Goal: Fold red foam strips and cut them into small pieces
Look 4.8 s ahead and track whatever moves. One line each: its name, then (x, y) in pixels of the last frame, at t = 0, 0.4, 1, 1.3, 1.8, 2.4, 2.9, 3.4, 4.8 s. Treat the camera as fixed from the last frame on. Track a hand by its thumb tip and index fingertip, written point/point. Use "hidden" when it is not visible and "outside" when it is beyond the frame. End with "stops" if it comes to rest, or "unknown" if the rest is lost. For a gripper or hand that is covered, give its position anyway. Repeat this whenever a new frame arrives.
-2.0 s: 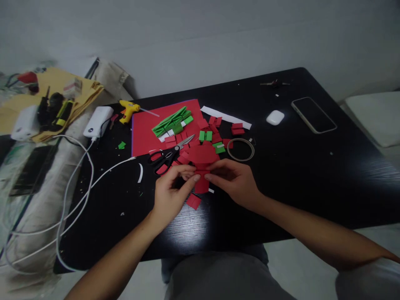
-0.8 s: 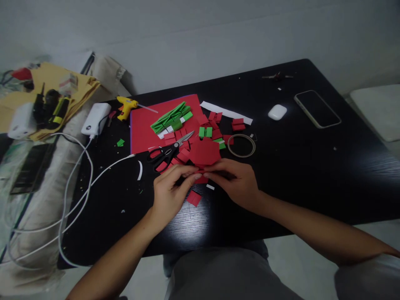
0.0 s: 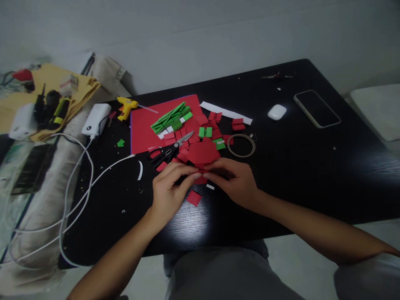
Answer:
red foam strip: (203, 160) (202, 163) (198, 176) (195, 174) (199, 167) (199, 160) (197, 161) (197, 164) (193, 166)
left hand: (197, 174)/(200, 171) (198, 174)/(197, 170) (193, 167)/(194, 168) (199, 178)/(197, 167) (195, 174)/(191, 171) (195, 173)/(190, 170) (194, 169)/(186, 170) (196, 172)/(189, 169) (196, 171)/(190, 173)
right hand: (203, 176)/(203, 170) (203, 176)/(204, 169) (205, 177)/(202, 167) (205, 174)/(203, 171) (205, 176)/(206, 167) (203, 178)/(211, 162) (203, 178)/(209, 165) (202, 176)/(204, 168) (202, 173)/(201, 177)

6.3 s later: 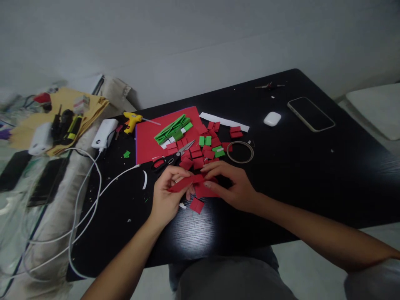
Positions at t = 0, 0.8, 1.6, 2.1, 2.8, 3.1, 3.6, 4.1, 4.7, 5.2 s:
red foam strip: (197, 182) (203, 196) (203, 184) (198, 177) (199, 170) (200, 170) (201, 185) (204, 187) (206, 193) (202, 189)
left hand: (192, 179)/(188, 176) (197, 177)/(198, 177) (192, 184)/(196, 174) (194, 175)/(181, 155) (200, 183)/(199, 173) (198, 184)/(200, 178) (193, 175)/(192, 177) (196, 176)/(194, 178) (196, 179)/(194, 174) (194, 176)/(196, 169)
right hand: (206, 184)/(205, 182) (205, 185)/(202, 185) (203, 182)/(204, 182) (205, 182)/(202, 182) (205, 183)/(204, 173) (206, 182)/(204, 179) (203, 185)/(205, 170) (203, 184)/(207, 182) (204, 180)/(204, 177) (204, 187)/(200, 178)

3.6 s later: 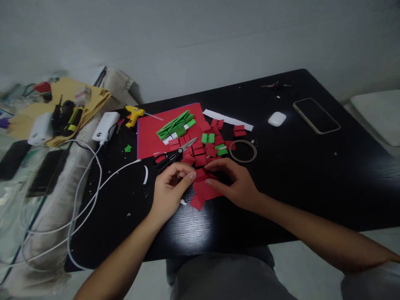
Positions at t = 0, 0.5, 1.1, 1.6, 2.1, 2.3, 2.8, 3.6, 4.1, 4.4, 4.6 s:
red foam strip: (203, 182) (206, 184) (208, 191) (204, 186) (202, 181) (204, 178) (206, 174) (203, 177) stops
left hand: (195, 172)/(194, 174) (198, 173)/(196, 174) (199, 176)/(197, 171) (196, 173)/(198, 166) (193, 175)/(199, 170) (196, 177)/(199, 172) (202, 184)/(203, 172) (205, 189)/(206, 171) stops
right hand: (205, 182)/(208, 168) (205, 182)/(209, 180) (206, 178)/(207, 174) (206, 185)/(203, 176) (209, 178)/(207, 178) (211, 174)/(208, 173) (209, 175)/(211, 167) (208, 178)/(212, 170) stops

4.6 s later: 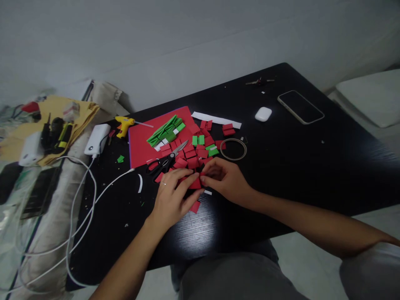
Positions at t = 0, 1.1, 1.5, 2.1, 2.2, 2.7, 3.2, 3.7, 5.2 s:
red foam strip: (196, 182) (194, 175) (195, 174) (193, 177) (193, 177) (193, 177) (192, 180) (188, 179) (197, 172)
left hand: (201, 190)/(199, 176) (192, 184)/(194, 173) (192, 184)/(194, 180) (191, 184)/(192, 182) (191, 183)/(192, 182) (191, 182)/(193, 180) (189, 180)/(191, 180) (180, 173)/(183, 176) (192, 181)/(188, 173)
right hand: (199, 180)/(203, 174) (201, 180)/(202, 175) (201, 183)/(199, 180) (197, 185)/(202, 178) (197, 186)/(201, 177) (198, 185)/(198, 186) (199, 184)/(199, 185) (202, 180)/(202, 181) (199, 177)/(202, 172)

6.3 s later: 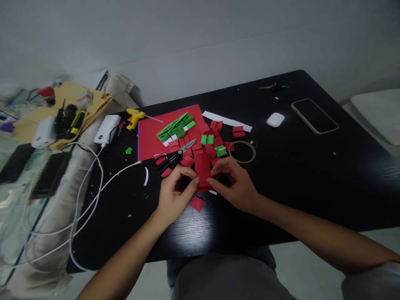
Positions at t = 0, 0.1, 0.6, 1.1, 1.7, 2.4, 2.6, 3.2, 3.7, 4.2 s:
red foam strip: (203, 172) (204, 173) (205, 192) (200, 192) (194, 187) (200, 193) (203, 194) (206, 191) (204, 194) (203, 193)
left hand: (197, 178)/(196, 178) (198, 179)/(193, 172) (199, 181)/(205, 184) (201, 180)/(202, 181) (194, 176)/(195, 180) (198, 182)/(199, 185) (201, 182)/(201, 186) (194, 180)/(195, 184) (201, 184)/(202, 186) (200, 184)/(201, 187)
right hand: (209, 181)/(214, 172) (207, 181)/(213, 170) (207, 180)/(206, 180) (207, 180)/(206, 181) (211, 180)/(211, 183) (209, 183)/(210, 185) stops

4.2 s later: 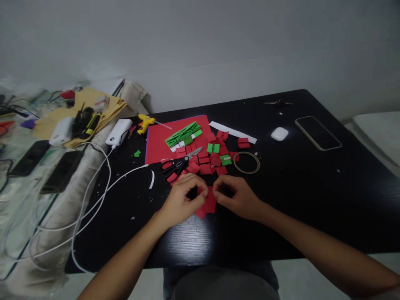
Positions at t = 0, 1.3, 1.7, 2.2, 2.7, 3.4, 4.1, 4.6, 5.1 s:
red foam strip: (208, 200) (209, 200) (212, 198) (212, 201) (210, 200) (209, 185) (208, 177) stops
left hand: (206, 190)/(206, 194) (207, 192)/(208, 194) (199, 185)/(201, 189) (201, 195)/(210, 186) (198, 192)/(208, 186) (204, 185)/(204, 187) (208, 188)/(208, 181) stops
right hand: (214, 193)/(215, 194) (213, 193)/(214, 195) (215, 188)/(217, 191) (211, 187)/(214, 189) (211, 184)/(213, 189) (211, 187)/(213, 185) (210, 189)/(211, 183) (213, 188)/(211, 184) (213, 187)/(211, 184)

